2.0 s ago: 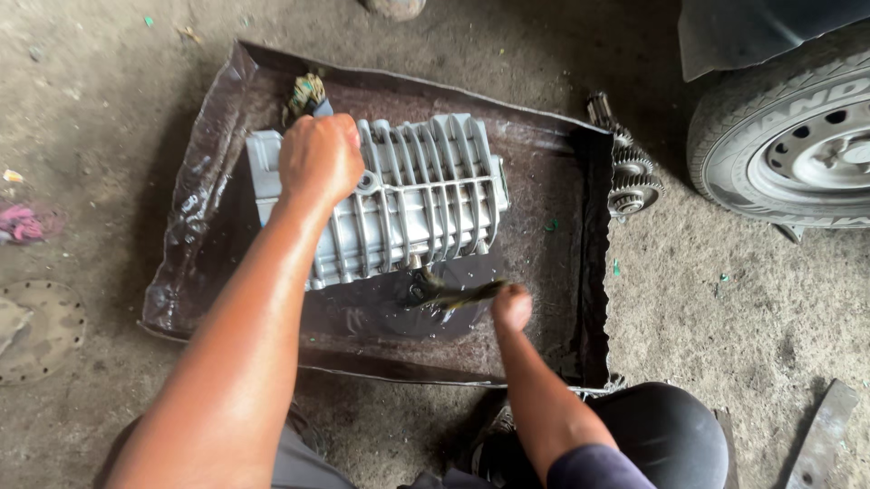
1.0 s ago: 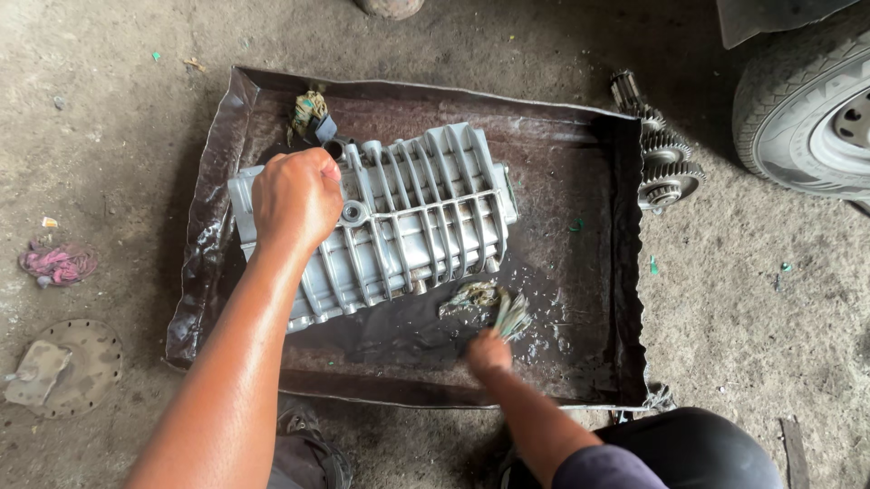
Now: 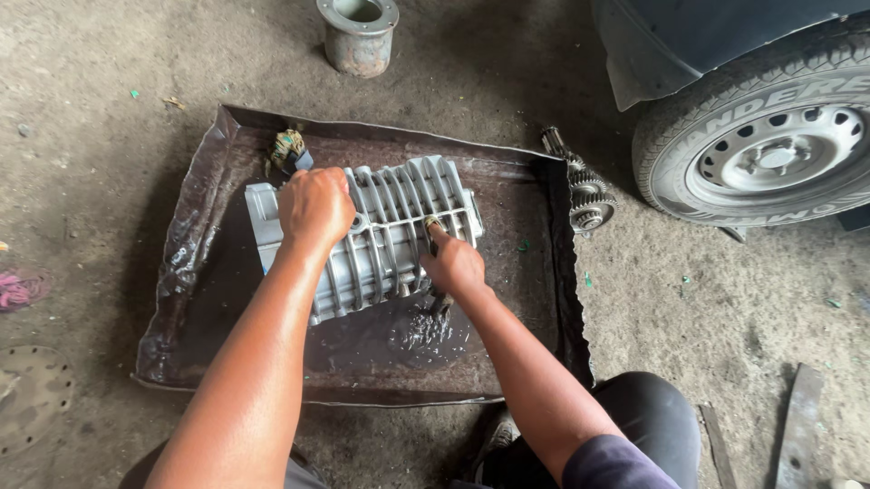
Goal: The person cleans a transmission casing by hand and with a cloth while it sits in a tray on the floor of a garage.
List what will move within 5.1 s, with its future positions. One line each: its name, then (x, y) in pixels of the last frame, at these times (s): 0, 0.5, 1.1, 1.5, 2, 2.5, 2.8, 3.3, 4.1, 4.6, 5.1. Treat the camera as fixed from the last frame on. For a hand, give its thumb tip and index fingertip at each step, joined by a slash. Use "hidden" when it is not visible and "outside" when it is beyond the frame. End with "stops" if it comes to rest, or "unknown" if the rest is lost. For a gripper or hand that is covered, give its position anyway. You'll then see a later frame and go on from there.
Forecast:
ribbed silver transmission casing: (367, 238) (369, 233) (367, 244) (358, 248) (358, 244) (356, 246) stops
wet olive-green rag: (439, 292) (424, 295) (431, 294) (431, 278) (428, 274) (423, 279) (427, 284) (427, 274) (425, 280) (434, 258) (421, 282)
left hand: (335, 191)/(342, 192) (336, 184)/(342, 186) (335, 188)/(337, 190) (324, 189)/(330, 190) (324, 188)/(329, 189) (323, 186)/(325, 189) (322, 188)/(326, 190) (321, 189)/(325, 189) stops
right hand: (427, 259)/(434, 221) (426, 296)/(441, 246) (428, 262)/(435, 223) (438, 277)/(443, 234) (430, 274)/(433, 227) (425, 269)/(433, 227) (421, 256)/(426, 218) (438, 244)/(421, 213) (420, 247)/(419, 213) (443, 218)/(416, 204) (426, 257)/(424, 222)

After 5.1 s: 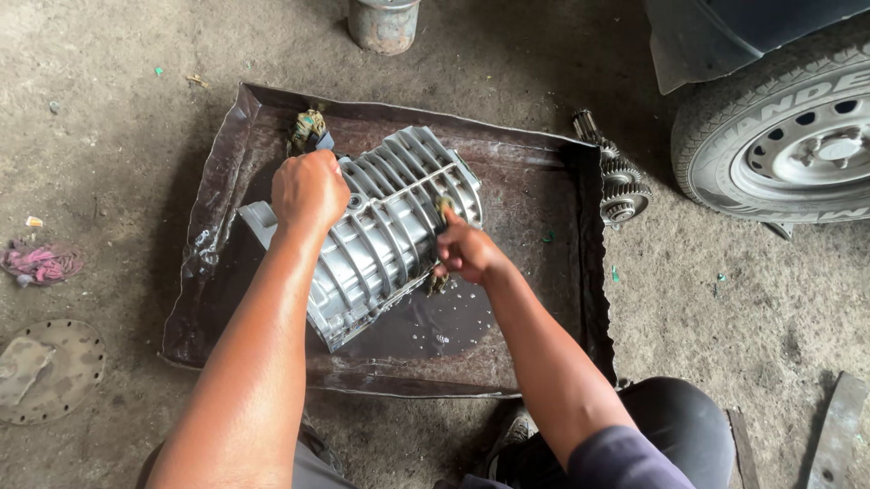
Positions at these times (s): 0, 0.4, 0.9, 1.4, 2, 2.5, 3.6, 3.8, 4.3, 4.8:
wet olive-green rag: (436, 269) (450, 256) (455, 239) (450, 241) (449, 248) (445, 276) (439, 272) stops
left hand: (334, 169)/(335, 171) (333, 170)/(336, 169) (334, 170)/(340, 170) (337, 167)/(340, 167) (338, 161)/(344, 161) (344, 165)/(343, 150) (285, 198)/(255, 226) stops
right hand: (443, 243)/(442, 207) (452, 216)/(440, 195) (439, 181)/(427, 173) (436, 178)/(425, 173) (439, 184)/(433, 181) (451, 203)/(446, 193) (437, 203)/(429, 191) stops

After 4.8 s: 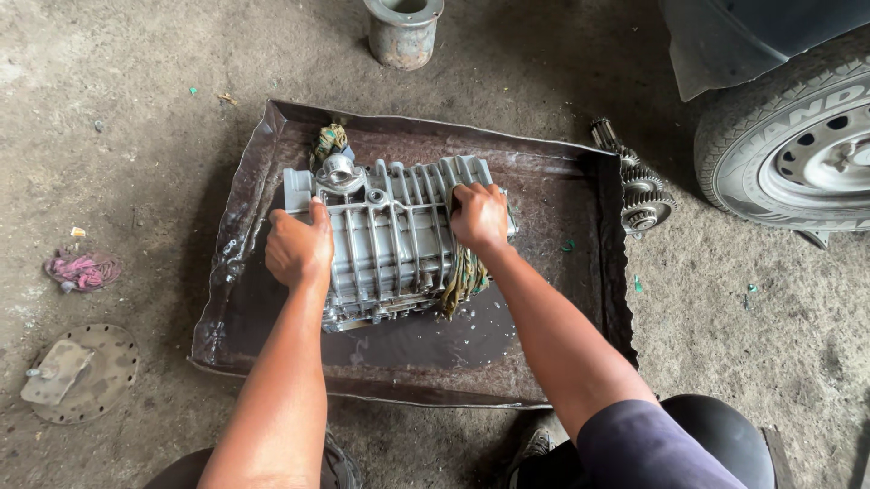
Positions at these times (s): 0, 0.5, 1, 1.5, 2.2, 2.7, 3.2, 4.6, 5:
left hand: (318, 200)/(292, 226) (317, 201)/(293, 226) (317, 197)/(280, 203) (396, 218)/(373, 184) stops
right hand: (463, 210)/(457, 197) (460, 210)/(456, 196) (458, 217)/(457, 199) (459, 205)/(452, 194) (470, 251)/(461, 219) (461, 267)/(459, 223) (466, 274)/(458, 226) (480, 199)/(478, 185) (474, 202)/(472, 185)

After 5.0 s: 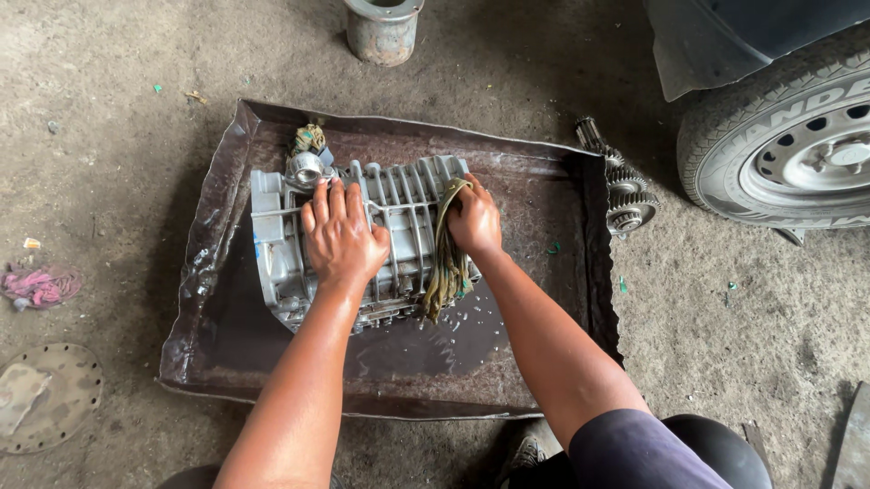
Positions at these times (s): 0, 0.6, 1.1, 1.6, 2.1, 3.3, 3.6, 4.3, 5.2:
wet olive-green rag: (446, 264) (455, 259) (477, 291) (484, 265) (468, 286) (469, 277) stops
right hand: (456, 207)/(454, 189) (481, 215)/(473, 196) (454, 202)/(461, 210) (446, 206)/(449, 204) (451, 219)/(447, 210) (445, 204)/(442, 189) stops

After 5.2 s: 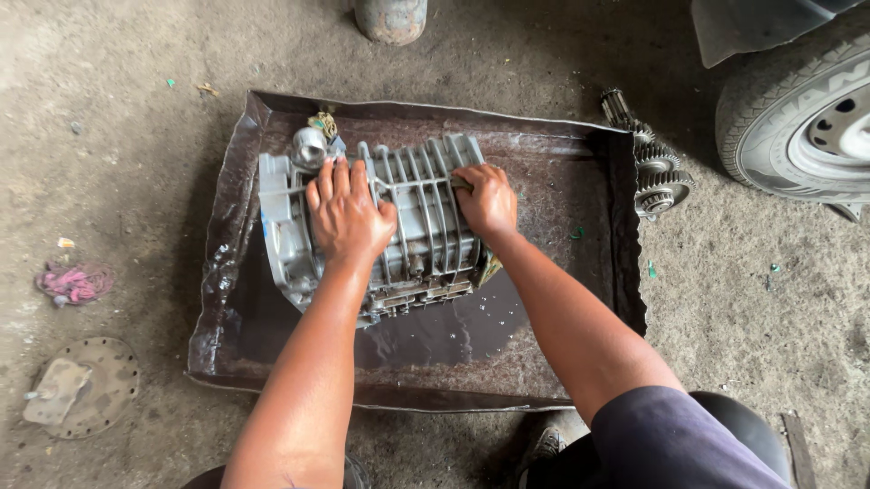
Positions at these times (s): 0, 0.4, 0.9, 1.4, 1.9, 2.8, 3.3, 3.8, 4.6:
ribbed silver transmission casing: (374, 227) (383, 242) (405, 296) (417, 308) stops
wet olive-green rag: (488, 265) (489, 291) (501, 334) (515, 355) (518, 355) (516, 352) (519, 351) (525, 354) (516, 363)
left hand: (377, 202)/(354, 162) (399, 241)/(370, 198) (378, 267)/(357, 242) (385, 296)/(389, 281) (414, 304)/(395, 291) (414, 298)/(396, 290) (412, 297)/(394, 289) (408, 289)/(393, 283) (409, 284)/(395, 275)
right hand: (463, 188)/(457, 174) (476, 216)/(470, 200) (501, 283)/(496, 264) (512, 300)/(507, 285) (515, 307)/(511, 289) (519, 305)/(509, 288) (517, 304)/(510, 287) (537, 301)/(537, 285) (527, 318)/(531, 290)

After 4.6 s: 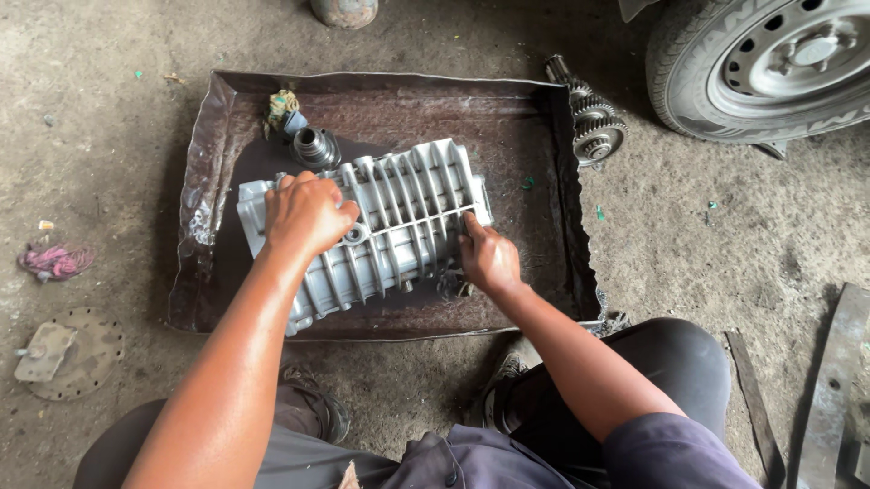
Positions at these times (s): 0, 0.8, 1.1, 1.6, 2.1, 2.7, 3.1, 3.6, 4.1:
right hand: (464, 238)/(467, 215) (469, 213)/(469, 205) (466, 237)/(467, 233) (466, 220)/(467, 224) (467, 212)/(466, 209) (467, 225)/(470, 228) (468, 227)/(468, 228) (471, 227)/(473, 227) (478, 204)/(484, 207)

